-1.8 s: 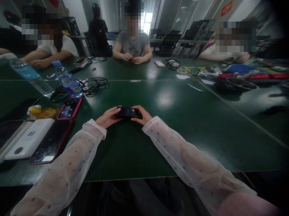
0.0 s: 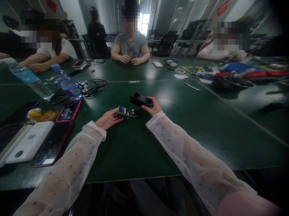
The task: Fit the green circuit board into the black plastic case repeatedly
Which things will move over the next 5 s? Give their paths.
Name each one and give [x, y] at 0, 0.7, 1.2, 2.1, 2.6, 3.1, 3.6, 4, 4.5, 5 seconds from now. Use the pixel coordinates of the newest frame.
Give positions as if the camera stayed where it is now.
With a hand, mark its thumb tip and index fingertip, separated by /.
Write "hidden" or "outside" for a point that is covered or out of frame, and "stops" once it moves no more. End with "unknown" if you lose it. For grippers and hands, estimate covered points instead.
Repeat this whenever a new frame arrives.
black plastic case: [142, 101] [141, 103] [141, 103] [142, 103] [134, 104] [130, 110] [129, 114] stops
right hand: [142, 107]/[146, 99] [142, 109]/[145, 101] [143, 109]/[145, 101] [142, 109]/[145, 101] [136, 111]/[139, 101] [133, 118]/[133, 107] [132, 121]/[131, 110] stops

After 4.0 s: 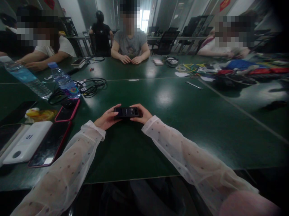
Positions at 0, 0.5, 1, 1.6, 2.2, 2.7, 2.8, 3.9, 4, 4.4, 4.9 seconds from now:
black plastic case: [127, 112] [127, 111] [128, 112] [129, 113] [128, 114] [128, 114] [128, 114] [133, 106] [137, 100] [143, 100] [142, 103]
left hand: [118, 113]/[121, 105] [119, 113]/[122, 105] [119, 112]/[122, 109] stops
right hand: [131, 121]/[131, 108] [132, 120]/[132, 107] [131, 120]/[131, 107] [131, 119]/[132, 109] [131, 119]/[131, 108] [131, 119]/[131, 109] [131, 120]/[131, 109] [135, 112]/[137, 101] [138, 108]/[140, 98] [143, 106]/[146, 98] [142, 107]/[145, 99]

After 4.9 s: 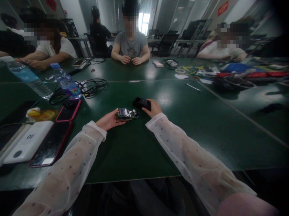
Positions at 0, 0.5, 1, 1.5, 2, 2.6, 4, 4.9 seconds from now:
black plastic case: [142, 104] [143, 101] [132, 110] [129, 115] stops
right hand: [143, 108]/[146, 101] [143, 106]/[146, 99] [133, 116]/[134, 105] [132, 121]/[132, 110] [132, 122]/[131, 111] [131, 123]/[131, 111] stops

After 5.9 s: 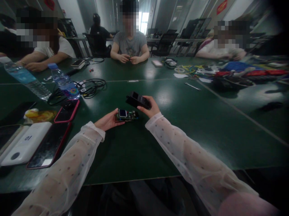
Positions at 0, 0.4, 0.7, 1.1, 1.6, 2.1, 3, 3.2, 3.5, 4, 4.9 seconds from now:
black plastic case: [139, 101] [139, 104] [139, 105] [139, 106] [139, 106] [138, 106] [139, 106] [138, 106] [140, 101] [129, 115] [128, 117]
right hand: [137, 108]/[141, 98] [139, 109]/[142, 101] [139, 110]/[141, 102] [139, 110]/[141, 102] [139, 110]/[141, 102] [139, 110]/[141, 102] [139, 110]/[141, 102] [139, 110]/[141, 103] [139, 106]/[143, 100] [130, 122]/[129, 111] [129, 123]/[129, 112]

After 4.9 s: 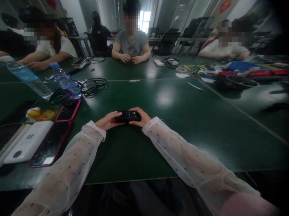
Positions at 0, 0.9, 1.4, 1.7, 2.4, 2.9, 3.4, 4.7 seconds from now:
black plastic case: [129, 116] [129, 117] [129, 116] [130, 115] [144, 100] [140, 105] [140, 105] [137, 104]
right hand: [130, 123]/[130, 112] [131, 123]/[130, 112] [131, 123]/[130, 112] [131, 122]/[131, 111] [142, 106]/[147, 98] [140, 110]/[142, 102] [140, 110]/[142, 102] [137, 110]/[140, 100]

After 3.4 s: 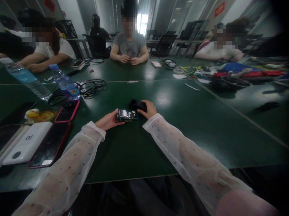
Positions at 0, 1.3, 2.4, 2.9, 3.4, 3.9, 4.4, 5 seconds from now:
green circuit board with small screen: [128, 115] [127, 116] [127, 116] [126, 118] [126, 132] [126, 137] stops
black plastic case: [138, 106] [135, 105] [128, 116] [127, 118] [126, 130] [126, 134] stops
left hand: [119, 109]/[124, 111] [118, 109]/[124, 110] [121, 115]/[123, 111] [119, 116]/[121, 114] [119, 130]/[119, 126] [119, 135]/[118, 130] [118, 132]/[118, 128] [119, 132]/[118, 127]
right hand: [138, 110]/[141, 102] [135, 110]/[138, 101] [130, 122]/[127, 110] [128, 125]/[128, 112] [129, 138]/[130, 123] [129, 140]/[131, 125] stops

